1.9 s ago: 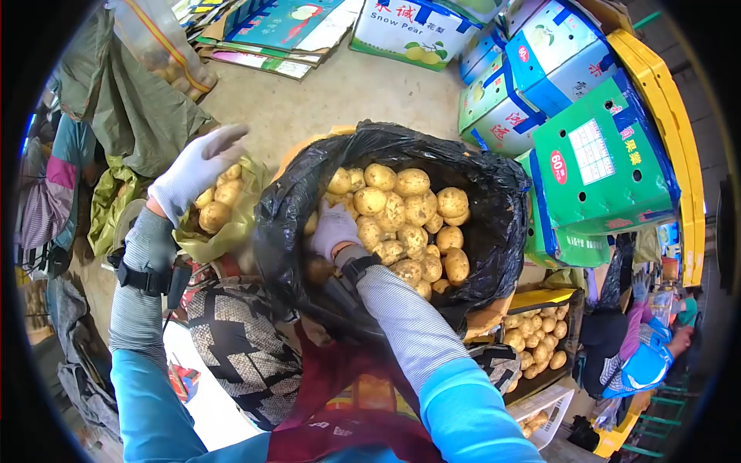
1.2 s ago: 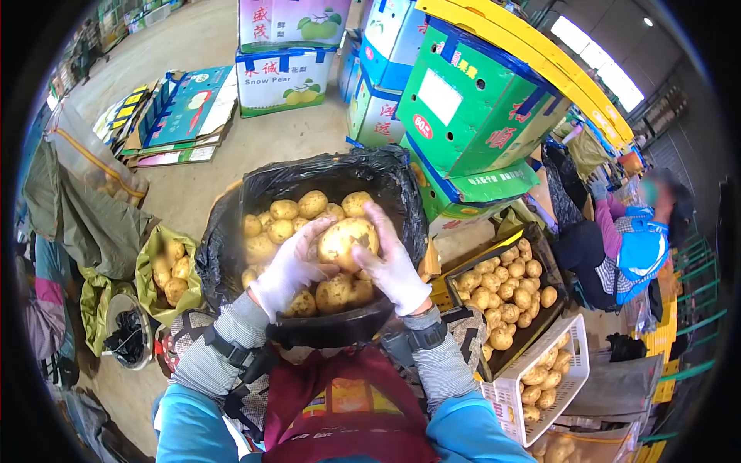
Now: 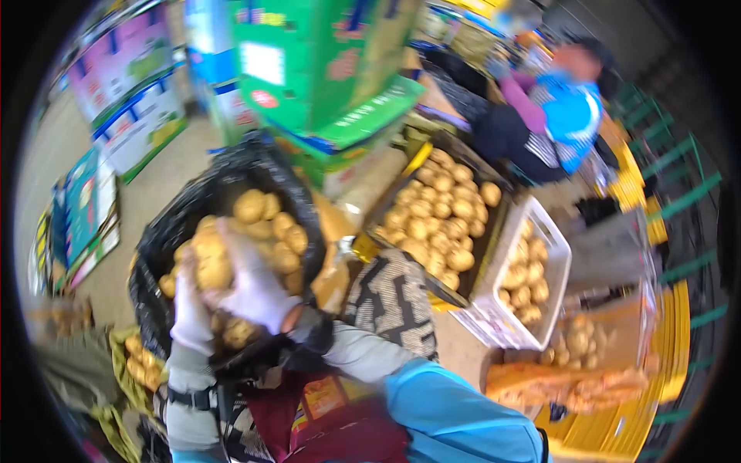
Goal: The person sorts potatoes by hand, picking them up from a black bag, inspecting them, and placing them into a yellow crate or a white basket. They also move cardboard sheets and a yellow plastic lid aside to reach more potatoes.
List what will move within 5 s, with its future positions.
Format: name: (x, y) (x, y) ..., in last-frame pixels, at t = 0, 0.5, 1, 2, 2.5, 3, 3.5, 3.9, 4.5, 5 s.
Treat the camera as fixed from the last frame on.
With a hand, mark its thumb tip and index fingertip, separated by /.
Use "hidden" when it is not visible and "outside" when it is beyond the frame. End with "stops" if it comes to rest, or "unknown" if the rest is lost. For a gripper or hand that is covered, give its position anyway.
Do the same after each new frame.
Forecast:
large yellow potato: (211, 259) (450, 206) (468, 253) hidden hidden hidden hidden hidden hidden hidden
round yellow potato: hidden hidden hidden hidden hidden (198, 246) (299, 210) (465, 267) hidden hidden
left hand: (185, 251)/(212, 239) (208, 274)/(214, 263) (222, 257)/(225, 249) (141, 260)/(136, 246) (99, 271)/(104, 255) (169, 252)/(165, 233) (175, 243)/(185, 231) (197, 245)/(203, 235) (143, 255)/(141, 246) (108, 260)/(116, 245)
right hand: (210, 295)/(224, 222) (433, 223)/(464, 187) (459, 261)/(484, 243) (350, 192)/(346, 172) (197, 283)/(186, 268) (216, 267)/(197, 218) (287, 236)/(303, 183) (460, 267)/(465, 260) (370, 203)/(366, 185) (220, 303)/(207, 281)

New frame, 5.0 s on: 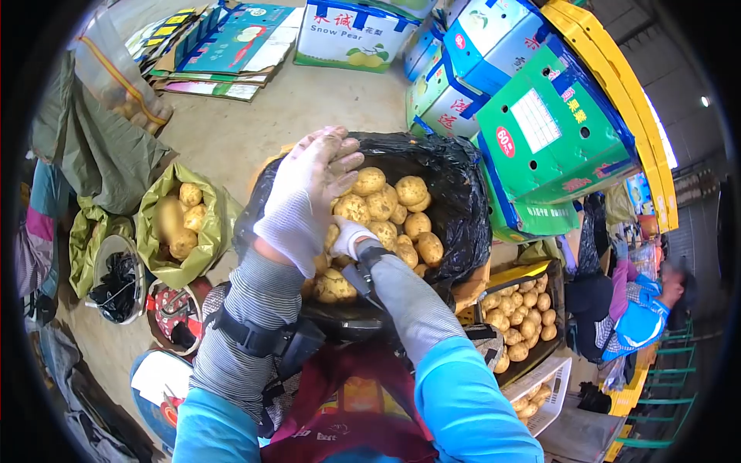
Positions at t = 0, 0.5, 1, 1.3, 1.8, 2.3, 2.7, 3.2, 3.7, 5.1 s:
large oval yellow potato: hidden (426, 222) (436, 259) (434, 246) (424, 244) (430, 239) (408, 204) (439, 223) (456, 230) (524, 370)
left hand: (328, 137)/(340, 130) (434, 244)/(423, 204) (447, 283)/(453, 239) (431, 232)/(447, 223) (419, 208)/(433, 225) (428, 202)/(430, 208) (407, 187)/(403, 183) (426, 195)/(429, 192) (439, 218)/(447, 204) (375, 261)/(371, 252)
right hand: (331, 252)/(331, 222) (441, 245)/(447, 213) (458, 239)/(441, 236) (461, 234)/(438, 236) (466, 226)/(450, 239) (445, 246)/(441, 259) (438, 255)/(481, 225) (449, 247)/(467, 213) (446, 256)/(482, 214) (534, 379)/(532, 360)

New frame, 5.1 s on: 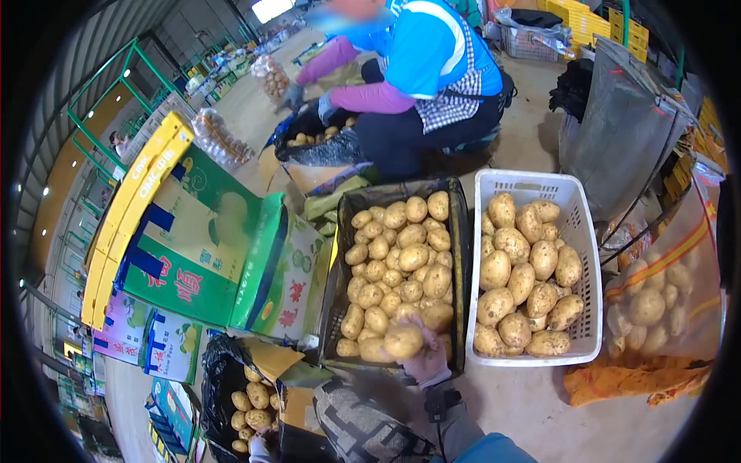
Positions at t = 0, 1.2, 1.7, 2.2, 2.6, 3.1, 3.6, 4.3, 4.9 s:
large oval yellow potato: (403, 341) (333, 318) hidden hidden hidden hidden hidden hidden hidden
left hand: (270, 432)/(270, 427) (254, 432)/(253, 433) (190, 455)/(190, 451) outside/(181, 458) (189, 448)/(185, 442) (200, 445)/(198, 430) (196, 439)/(206, 429) (199, 438)/(204, 428) (204, 438)/(204, 430)
right hand: (430, 322)/(409, 309) (328, 323)/(331, 307) (195, 392)/(196, 382) (236, 427)/(228, 426) (196, 421)/(196, 414) (197, 419)/(202, 411) (198, 436)/(195, 423) (208, 442)/(195, 419) (203, 427)/(209, 420)

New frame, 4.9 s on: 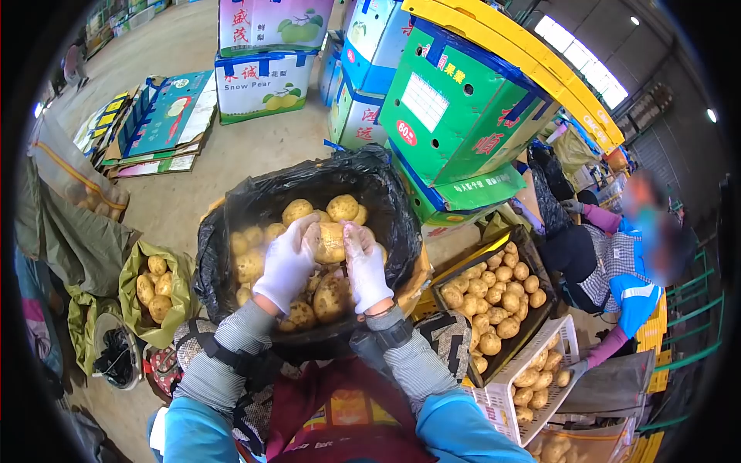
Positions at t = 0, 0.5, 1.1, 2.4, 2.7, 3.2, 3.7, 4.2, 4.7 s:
oval yellow potato: (329, 242) (329, 242) (333, 241) (368, 232) (507, 262) (478, 272) hidden hidden hidden
small yellow potato: hidden hidden hidden hidden hidden hidden hidden (290, 279) (331, 252)
left hand: (327, 238)/(315, 221) (318, 256)/(317, 216) (316, 261)/(322, 222) (329, 237)/(342, 234) (339, 238)/(344, 232) (329, 224)/(329, 218) (229, 205)/(235, 196) (222, 193)/(234, 188) (318, 231)/(331, 231)
right hand: (345, 227)/(340, 223) (343, 230)/(346, 221) (342, 234)/(352, 223) (352, 237)/(369, 212) (513, 258)/(518, 252) (473, 278)/(486, 272) (359, 241)/(359, 222) (297, 291)/(288, 269) (338, 243)/(338, 224)

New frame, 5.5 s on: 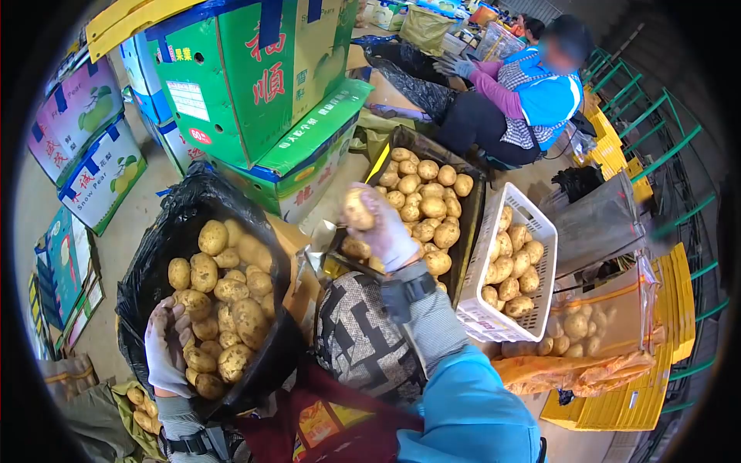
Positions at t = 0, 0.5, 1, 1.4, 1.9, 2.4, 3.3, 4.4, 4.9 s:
oblong yellow potato: hidden hidden hidden (361, 225) (413, 179) hidden hidden hidden hidden
left hand: (156, 308)/(165, 299) (137, 317)/(136, 316) (107, 335)/(112, 320) (202, 328)/(201, 321) (228, 344)/(227, 337) (227, 346)/(225, 339) (111, 340)/(109, 352) (126, 304)/(137, 293) (167, 312)/(142, 273)
right hand: (375, 198)/(369, 189) (366, 212)/(374, 202) (241, 199)/(239, 190) (357, 248)/(347, 233) (404, 188)/(425, 166) (374, 237)/(380, 225) (350, 207)/(353, 190) (160, 308)/(136, 269) (169, 272)/(170, 250)

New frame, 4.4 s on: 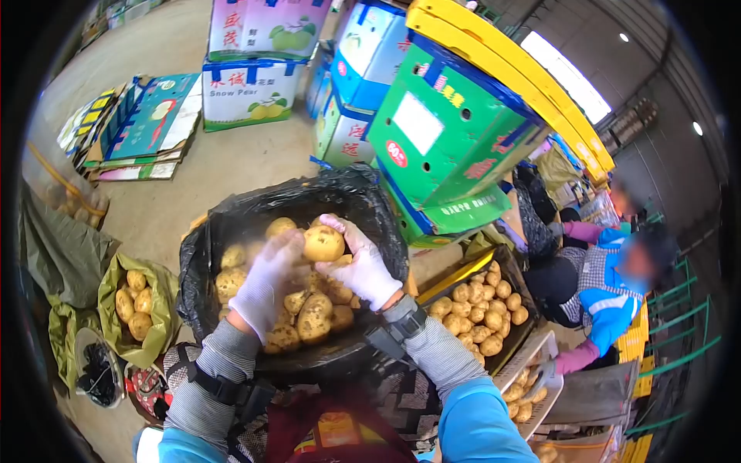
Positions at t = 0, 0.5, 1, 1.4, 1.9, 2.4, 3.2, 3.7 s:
round yellow potato: (323, 243) (345, 255) (373, 275) (460, 318) hidden hidden hidden hidden
left hand: (296, 239)/(301, 236) (347, 280)/(335, 230) (317, 265)/(323, 259) (297, 256)/(301, 247) (237, 241)/(227, 241) (192, 209)/(200, 200) (311, 248)/(331, 246) (312, 245)/(329, 252)
right hand: (318, 267)/(324, 220) (370, 253)/(361, 232) (364, 294)/(384, 248) (457, 317)/(466, 314) (443, 266)/(444, 247) (233, 311)/(243, 295) (358, 235)/(356, 223) (326, 258)/(330, 230)

